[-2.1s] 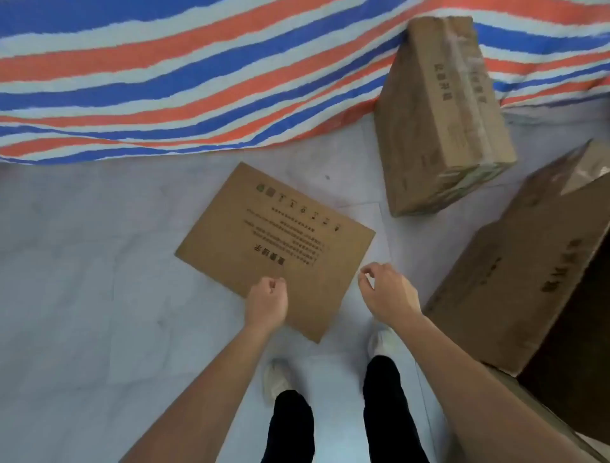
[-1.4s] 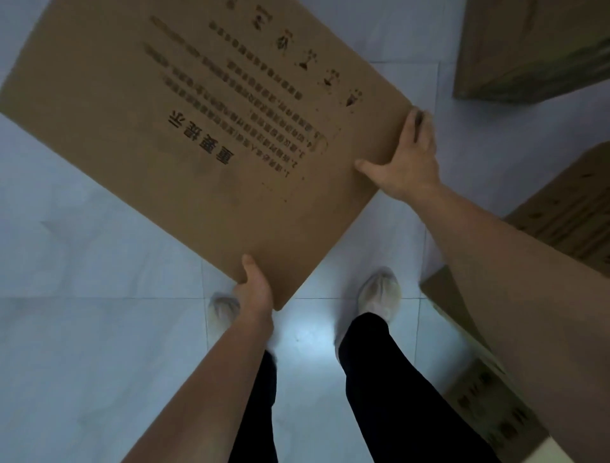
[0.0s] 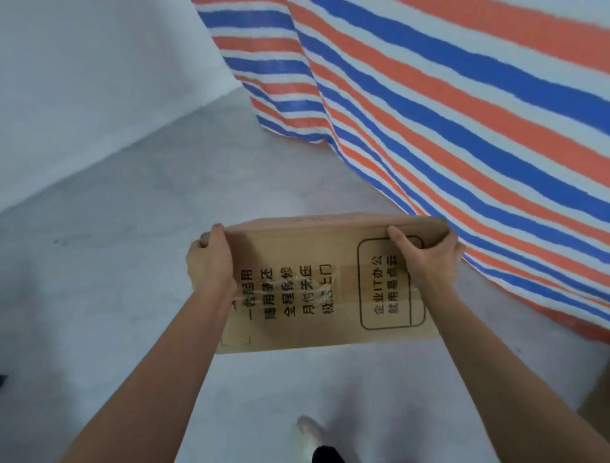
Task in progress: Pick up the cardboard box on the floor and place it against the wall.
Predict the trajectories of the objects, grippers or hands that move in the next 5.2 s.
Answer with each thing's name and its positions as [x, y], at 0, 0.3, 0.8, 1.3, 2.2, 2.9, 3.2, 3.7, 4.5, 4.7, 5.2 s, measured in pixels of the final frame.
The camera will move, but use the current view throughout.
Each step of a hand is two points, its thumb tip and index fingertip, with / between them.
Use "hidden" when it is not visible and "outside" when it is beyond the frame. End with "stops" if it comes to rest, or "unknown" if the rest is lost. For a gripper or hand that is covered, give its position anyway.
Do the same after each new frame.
taped closed cardboard box: [326, 284] [234, 208] [68, 142] outside outside outside outside outside outside outside outside
left hand: [215, 225]/[219, 239] [81, 156]/[86, 175] outside outside outside outside outside outside outside outside outside
right hand: [390, 227]/[447, 222] [268, 137]/[340, 123] [44, 37]/[113, 19] outside outside outside outside outside outside outside outside

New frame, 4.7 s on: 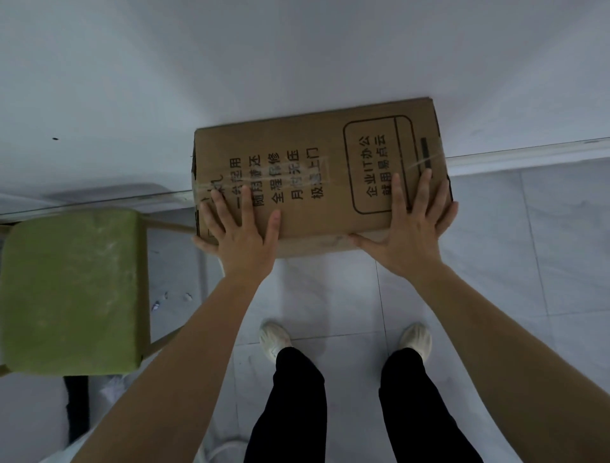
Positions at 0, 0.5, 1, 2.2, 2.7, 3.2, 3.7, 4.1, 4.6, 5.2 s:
taped closed cardboard box: [319, 179] [322, 192] stops
left hand: [274, 214]/[244, 188] [275, 134]/[268, 184] unknown
right hand: [348, 238]/[398, 178] [410, 141]/[414, 127] unknown

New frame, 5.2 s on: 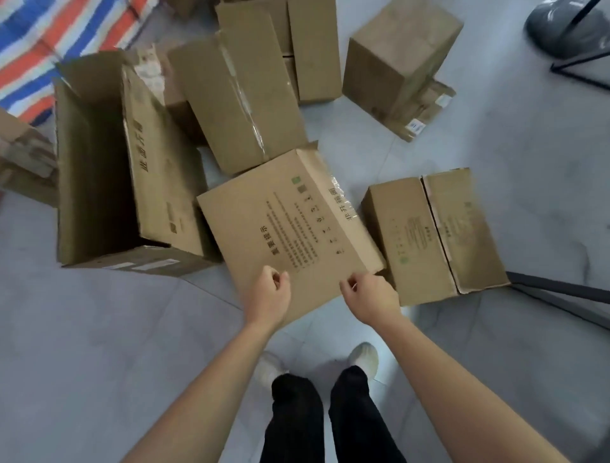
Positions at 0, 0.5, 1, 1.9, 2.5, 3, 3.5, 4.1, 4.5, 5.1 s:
open cardboard box with one flap folded in: [291, 234] [291, 234] [290, 240] [344, 236] [144, 365] outside outside outside hidden hidden
left hand: [283, 268]/[282, 281] [293, 295]/[280, 288] [291, 297]/[274, 303] [238, 161]/[192, 110] unknown
right hand: [346, 277]/[354, 294] [353, 282]/[369, 279] [368, 263]/[364, 271] [372, 123]/[419, 195] unknown

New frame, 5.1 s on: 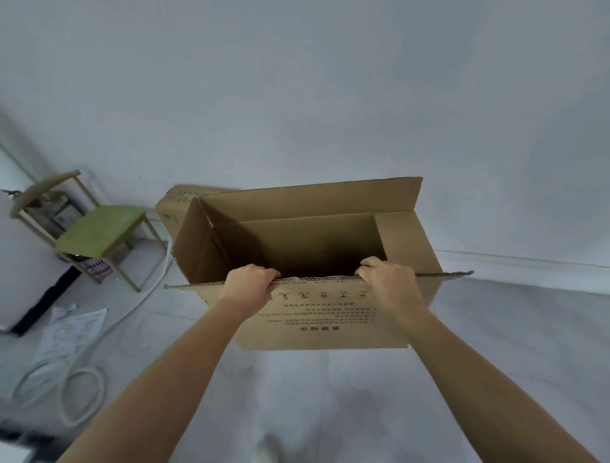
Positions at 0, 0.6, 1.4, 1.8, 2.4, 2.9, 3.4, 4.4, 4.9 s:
open cardboard box with one flap folded in: [310, 265] [322, 254] [306, 258] [301, 265] [312, 271] [312, 271] [312, 271] hidden hidden
left hand: [276, 280]/[279, 269] [255, 219]/[264, 214] [262, 227]/[271, 223] [259, 234]/[264, 232] [281, 159]/[274, 166] [335, 74]/[320, 90] [513, 131]/[464, 157] unknown
right hand: [365, 287]/[357, 277] [322, 225]/[319, 220] [315, 233]/[310, 225] [311, 244]/[308, 235] [313, 169]/[315, 173] [372, 93]/[366, 112] [597, 230]/[572, 260] unknown

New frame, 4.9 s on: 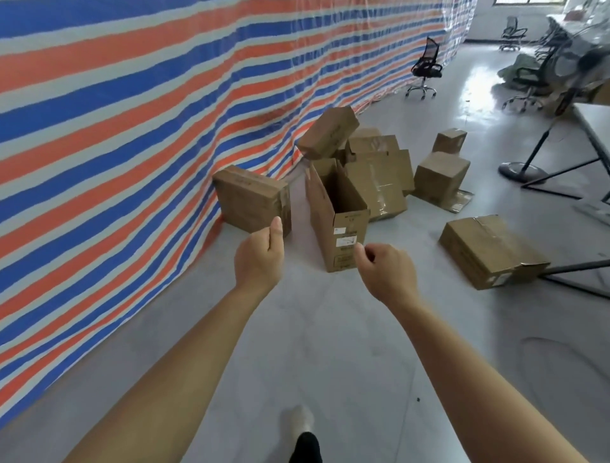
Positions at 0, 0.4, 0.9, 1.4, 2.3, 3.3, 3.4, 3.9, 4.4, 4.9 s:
long open cardboard box with white labels: [336, 213] [336, 213] [336, 213] [336, 213] [341, 212] [343, 187] [338, 180] [279, 179] [145, 301] outside
left hand: [278, 220]/[283, 254] [313, 145]/[313, 167] [336, 121]/[337, 131] [321, 144]/[322, 148] [327, 188]/[331, 187] [338, 161]/[341, 162] [334, 156]/[337, 157] [293, 156]/[293, 158] [182, 286]/[181, 295] outside
right hand: [361, 244]/[373, 272] [356, 168]/[363, 183] [365, 138]/[368, 149] [340, 155]/[341, 159] [345, 202]/[345, 200] [367, 172]/[370, 171] [362, 162]/[363, 162] [315, 150]/[312, 151] [197, 234]/[192, 237] outside

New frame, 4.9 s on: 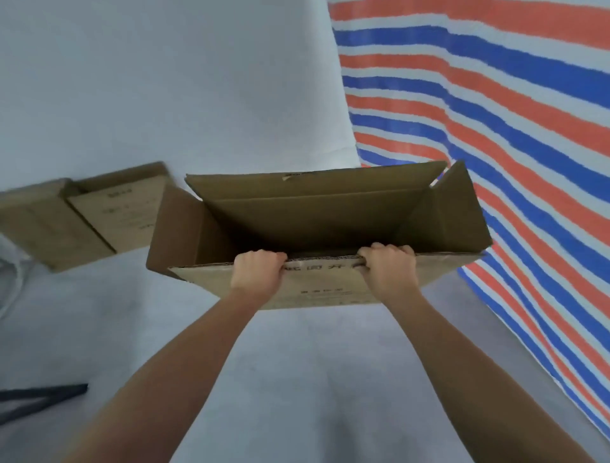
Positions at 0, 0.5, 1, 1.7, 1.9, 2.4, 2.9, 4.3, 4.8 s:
long open cardboard box with white labels: [319, 237] [203, 200] [222, 159] [213, 147] [216, 145] [216, 169] [213, 176] [146, 89] hidden
left hand: [284, 263]/[281, 267] [170, 207]/[167, 211] [192, 154]/[189, 157] [170, 142]/[168, 145] [173, 142]/[171, 146] [180, 168]/[181, 169] [182, 176]/[181, 177] [210, 56]/[202, 69] [260, 99]/[250, 114]
right hand: [357, 264]/[359, 259] [220, 195]/[222, 192] [229, 150]/[228, 150] [209, 130]/[209, 132] [214, 135]/[212, 136] [223, 162]/[219, 162] [220, 170]/[215, 169] [230, 70]/[233, 85] [266, 141]/[260, 157]

